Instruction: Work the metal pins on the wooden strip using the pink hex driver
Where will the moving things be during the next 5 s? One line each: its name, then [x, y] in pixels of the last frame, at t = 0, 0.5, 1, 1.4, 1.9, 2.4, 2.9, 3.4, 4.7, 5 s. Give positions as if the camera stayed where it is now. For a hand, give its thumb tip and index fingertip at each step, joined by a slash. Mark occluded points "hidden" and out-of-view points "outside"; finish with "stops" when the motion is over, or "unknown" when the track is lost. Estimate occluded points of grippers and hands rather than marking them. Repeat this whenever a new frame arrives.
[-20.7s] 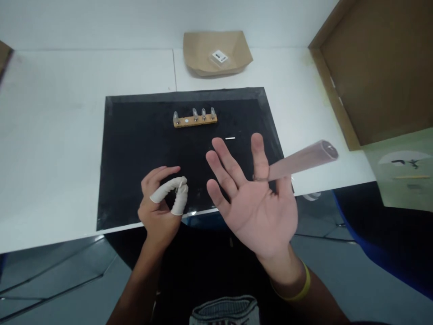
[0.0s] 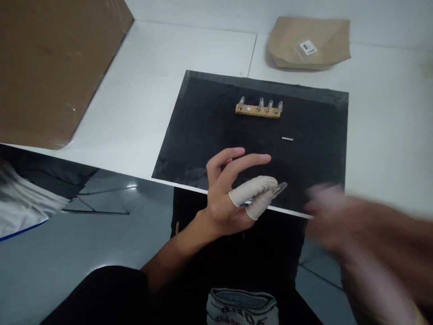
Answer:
pink hex driver: hidden [325, 226] [300, 206] [295, 202] [283, 201] [279, 203] stops
metal pin with clear tip: [278, 190] [262, 149] [255, 101] [256, 103] [253, 103] stops
left hand: [273, 188]/[273, 185] [256, 152]/[258, 152] [246, 107]/[250, 105] [247, 108]/[252, 107] [246, 108]/[250, 108] [245, 109]/[249, 108] [246, 110]/[249, 108] [249, 110]/[253, 98] [243, 109]/[249, 93] [247, 111]/[245, 87]

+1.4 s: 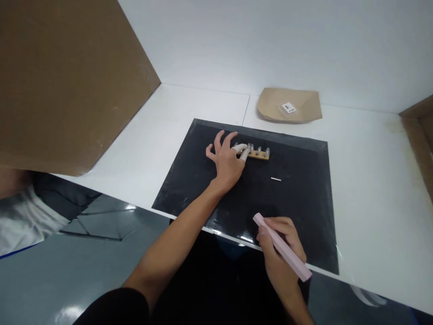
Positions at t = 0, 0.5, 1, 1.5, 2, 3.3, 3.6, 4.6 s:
pink hex driver: [282, 246] [271, 244] [266, 246] [265, 246] [264, 246] [264, 247] [264, 247] [274, 247]
left hand: [242, 150]/[246, 150] [241, 151]/[244, 151] [240, 151]/[243, 151] [241, 152]/[244, 150] [243, 151]/[246, 142] [238, 151]/[243, 139] [241, 152]/[239, 135] [274, 180]/[276, 155]
right hand: [262, 227]/[263, 224] [253, 227]/[253, 225] [251, 229]/[249, 226] [250, 230]/[249, 227] [249, 230]/[247, 228] [248, 230]/[246, 228] [249, 230]/[247, 227] [257, 228]/[257, 226]

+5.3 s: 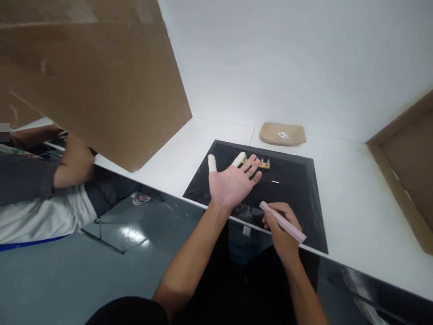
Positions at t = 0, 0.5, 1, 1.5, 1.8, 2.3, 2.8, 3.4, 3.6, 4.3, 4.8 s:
pink hex driver: [283, 222] [269, 246] [247, 212] [250, 207] [253, 207] [307, 206] [303, 157] [297, 154] stops
left hand: [213, 151]/[249, 148] [227, 166]/[260, 164] [216, 162]/[249, 159] [225, 162]/[256, 163] [226, 160]/[255, 161] [252, 166]/[252, 150] [251, 165]/[253, 158] [250, 166]/[253, 160] [250, 167]/[253, 157] [255, 165]/[254, 163] [254, 163]/[254, 164]
right hand: [267, 209]/[268, 207] [250, 257]/[249, 241] [232, 222]/[235, 219] [244, 208]/[236, 216] [247, 217]/[241, 211] [295, 212]/[289, 201] [293, 150]/[295, 156] [288, 149]/[290, 152] stops

